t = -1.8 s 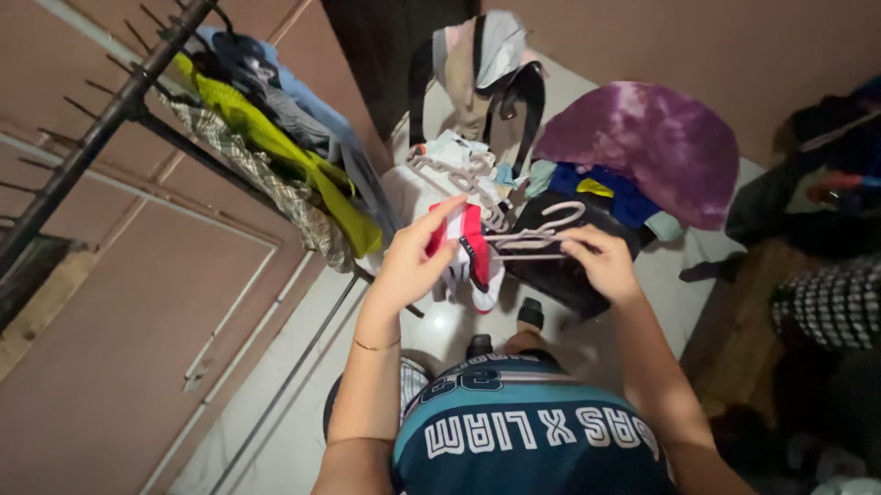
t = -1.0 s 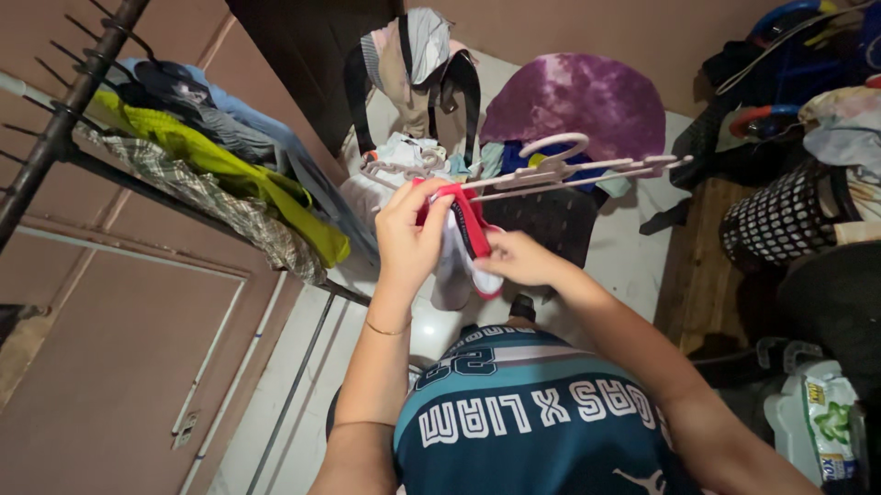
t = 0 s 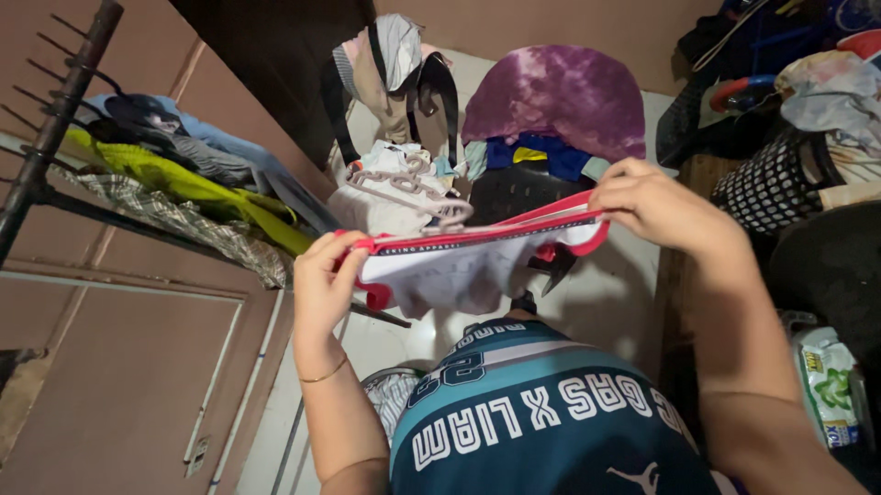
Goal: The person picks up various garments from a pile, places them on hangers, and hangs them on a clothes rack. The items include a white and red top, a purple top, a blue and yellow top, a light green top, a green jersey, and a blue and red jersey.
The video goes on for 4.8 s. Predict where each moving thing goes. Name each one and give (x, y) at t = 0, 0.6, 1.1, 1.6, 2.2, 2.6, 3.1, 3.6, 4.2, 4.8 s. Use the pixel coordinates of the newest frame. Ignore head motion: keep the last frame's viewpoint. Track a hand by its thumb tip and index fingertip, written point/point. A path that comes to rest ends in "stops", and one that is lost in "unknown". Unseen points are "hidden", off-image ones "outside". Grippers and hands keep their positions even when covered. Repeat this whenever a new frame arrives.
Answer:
white and red sleeveless top: (475, 268) (478, 246) (475, 237) (497, 243) (492, 232) (472, 228) (494, 220) (514, 222) (365, 273) (245, 283)
pale pink plastic hanger: (452, 224) (461, 193) (464, 195) (495, 189) (500, 160) (477, 158) (511, 146) (535, 139) (284, 236) (94, 230)
left hand: (363, 250)/(364, 240) (385, 218)/(380, 210) (387, 214)/(384, 201) (375, 194)/(372, 178) (359, 206)/(351, 195) (333, 216)/(324, 205) (407, 280)/(390, 268) (349, 286)/(341, 284) (304, 279)/(295, 263) (155, 227)/(146, 216)
right hand: (605, 220)/(591, 211) (589, 179)/(580, 158) (571, 202)/(566, 188) (605, 198)/(603, 189) (633, 154)/(639, 136) (598, 149)/(607, 141) (640, 144)/(646, 148) (661, 140)/(667, 135) (405, 212)/(405, 208) (222, 244)/(225, 246)

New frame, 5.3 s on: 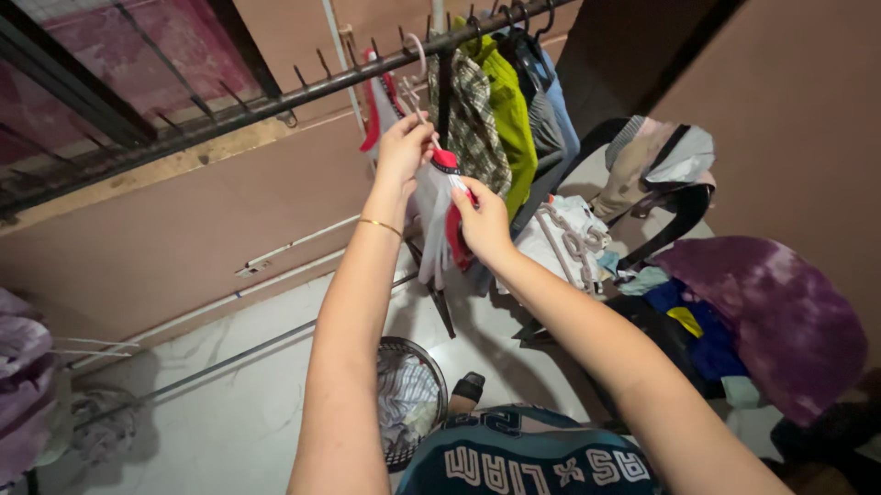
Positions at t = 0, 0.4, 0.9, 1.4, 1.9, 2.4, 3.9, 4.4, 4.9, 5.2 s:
white and red sleeveless top: (434, 199) (433, 204) (429, 205) (440, 197) (427, 171) stops
pale pink plastic hanger: (413, 99) (407, 101) (411, 102) (438, 103) hidden hidden hidden hidden hidden hidden
purple tie-dye top: (771, 309) (771, 309) (771, 309) (771, 309) (771, 309) (771, 309) outside outside outside outside
left hand: (429, 126)/(429, 114) (430, 121)/(431, 113) (440, 131)/(427, 117) (453, 163)/(425, 139) (660, 258)/(665, 242) (706, 317)/(711, 305) (714, 318)/(722, 302) (770, 298)/(794, 261) outside (827, 404)/(827, 381)
right hand: (455, 191)/(453, 183) (455, 184)/(453, 176) (455, 186)/(454, 175) (519, 205)/(520, 187) (719, 311)/(721, 304) (761, 414)/(760, 412) outside unknown

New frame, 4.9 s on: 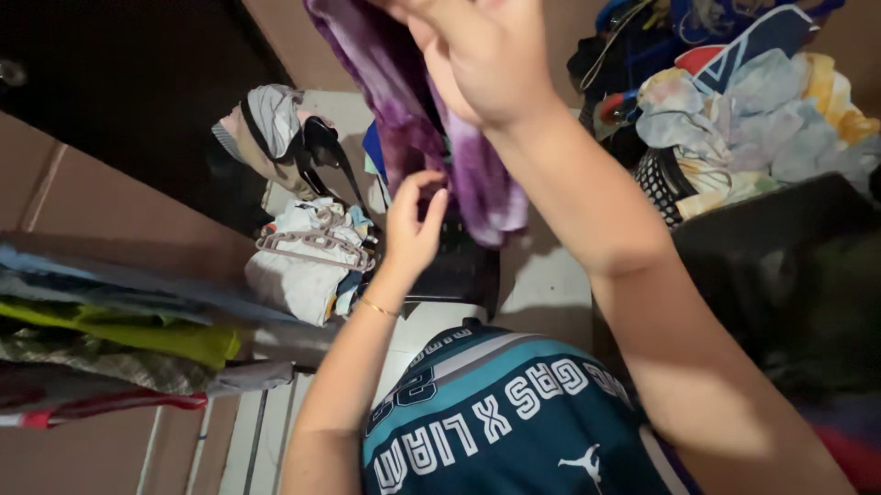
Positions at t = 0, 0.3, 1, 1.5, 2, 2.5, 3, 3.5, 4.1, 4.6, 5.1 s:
purple tie-dye top: (434, 131) (399, 151) (440, 312) (402, 381) (373, 372) (429, 375) (474, 394) (489, 329) (453, 315) (406, 236) (429, 204)
left hand: (442, 192)/(436, 174) (440, 241)/(426, 226) (401, 383)/(404, 376) (371, 350)/(375, 354) (350, 377)/(355, 366) (359, 348)/(361, 323) (427, 345)/(430, 327) (454, 359)/(444, 339) (294, 311)/(275, 289) (171, 147)/(183, 149) (298, 244)/(308, 237)
right hand: (417, 1)/(424, 2) (373, 171)/(413, 169) (407, 196)/(403, 186) (417, 348)/(411, 329) (416, 358)/(407, 341) (422, 305)/(426, 299) (469, 291)/(480, 282) (505, 237)/(521, 239) (547, 261)/(554, 205) (570, 101)/(564, 76) (532, 142)/(532, 138)

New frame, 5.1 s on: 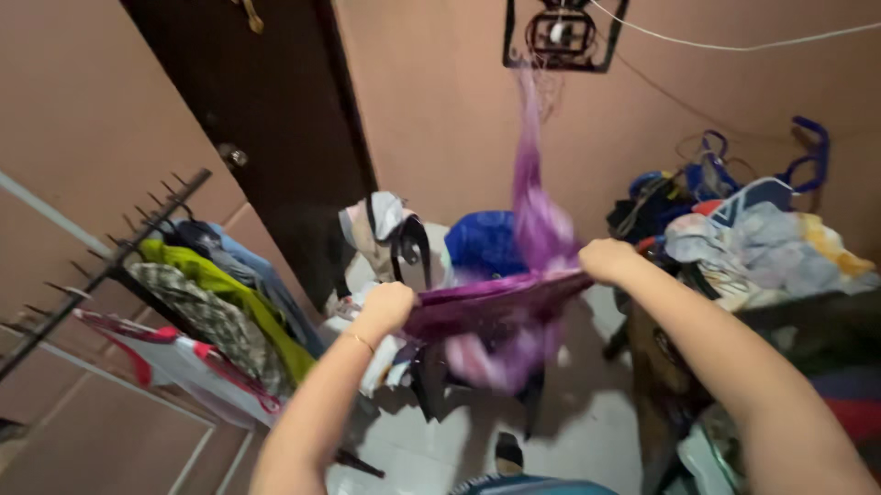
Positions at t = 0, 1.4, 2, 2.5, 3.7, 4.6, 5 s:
purple tie-dye top: (509, 302) (421, 421) (376, 431) (351, 415) (348, 410) (327, 421) (328, 433)
left hand: (414, 305)/(421, 304) (341, 421)/(333, 407) (340, 465)/(337, 447) (345, 473)/(334, 443) (338, 463)/(333, 445) (316, 445)/(301, 415) (314, 439)/(306, 419)
right hand: (592, 269)/(591, 268) (491, 382)/(476, 379) (429, 413)/(422, 414) (401, 358)/(406, 357) (407, 365)/(412, 357) (424, 334)/(423, 331) (399, 362)/(398, 355)

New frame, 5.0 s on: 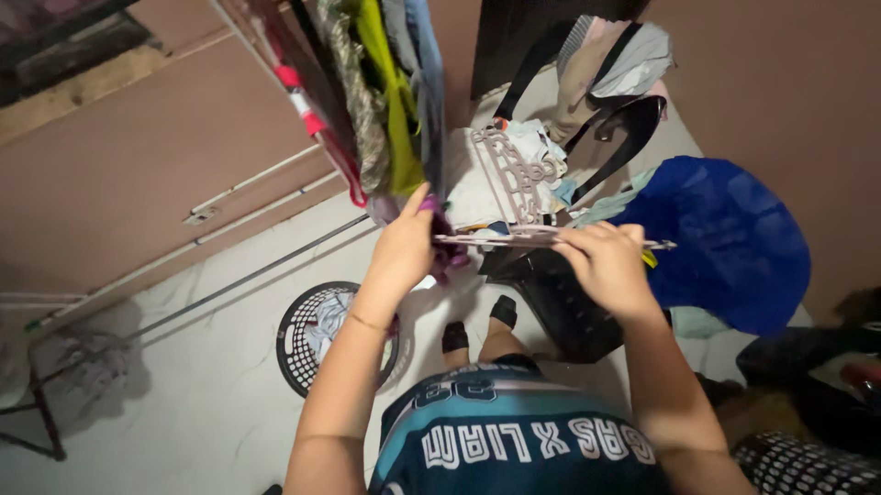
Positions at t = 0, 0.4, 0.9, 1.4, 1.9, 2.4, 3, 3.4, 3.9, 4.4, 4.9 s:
purple tie-dye top: (440, 245) (378, 266) (430, 247) (438, 275) (445, 308) (439, 286) (416, 257) (432, 270) (426, 287) (431, 274) (465, 271)
pale pink plastic hanger: (544, 239) (512, 238) (537, 216) (552, 248) (548, 230) (545, 206) (453, 179) (449, 220) (469, 221) (442, 196) (530, 180)
left hand: (427, 240)/(432, 215) (471, 243)/(480, 223) (358, 201)/(344, 180) (385, 176)/(386, 164) (417, 223)/(405, 176) (407, 208)/(367, 206) (311, 239)/(289, 249) (328, 266)/(306, 275) (351, 267)/(335, 276) (313, 244)/(301, 257) (267, 202)/(255, 204)
right hand: (556, 247)/(560, 238) (504, 250)/(505, 241) (553, 224)/(547, 216) (546, 241)/(544, 237) (546, 231)/(539, 225) (555, 241)/(551, 232) (556, 198)/(549, 189) (569, 204)/(547, 181) (526, 232)/(516, 197) (569, 220)/(577, 171) (642, 191)/(638, 176)

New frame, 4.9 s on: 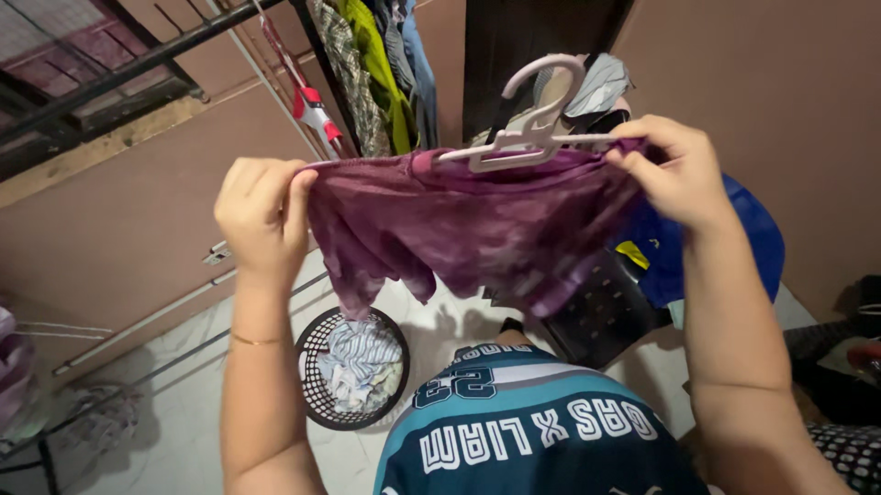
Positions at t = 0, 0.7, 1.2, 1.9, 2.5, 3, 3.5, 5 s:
purple tie-dye top: (475, 227) (511, 230) (506, 236) (476, 241) (486, 237) (454, 199) (425, 222) (329, 222)
pale pink plastic hanger: (520, 146) (533, 160) (500, 172) (458, 184) (446, 175) (431, 113) (408, 160) (281, 124)
left hand: (316, 170)/(306, 173) (390, 209)/(374, 178) (430, 205)/(415, 203) (392, 216)/(373, 213) (368, 203)/(350, 204) (337, 147)/(317, 152) (316, 189)/(297, 191) (290, 154)/(291, 141)
right hand: (616, 155)/(610, 142) (642, 152)/(640, 139) (598, 162)/(615, 127) (614, 158)/(615, 150) (633, 147)/(629, 134) (617, 96)/(620, 77) (548, 146)/(539, 119) (316, 154)/(315, 156)

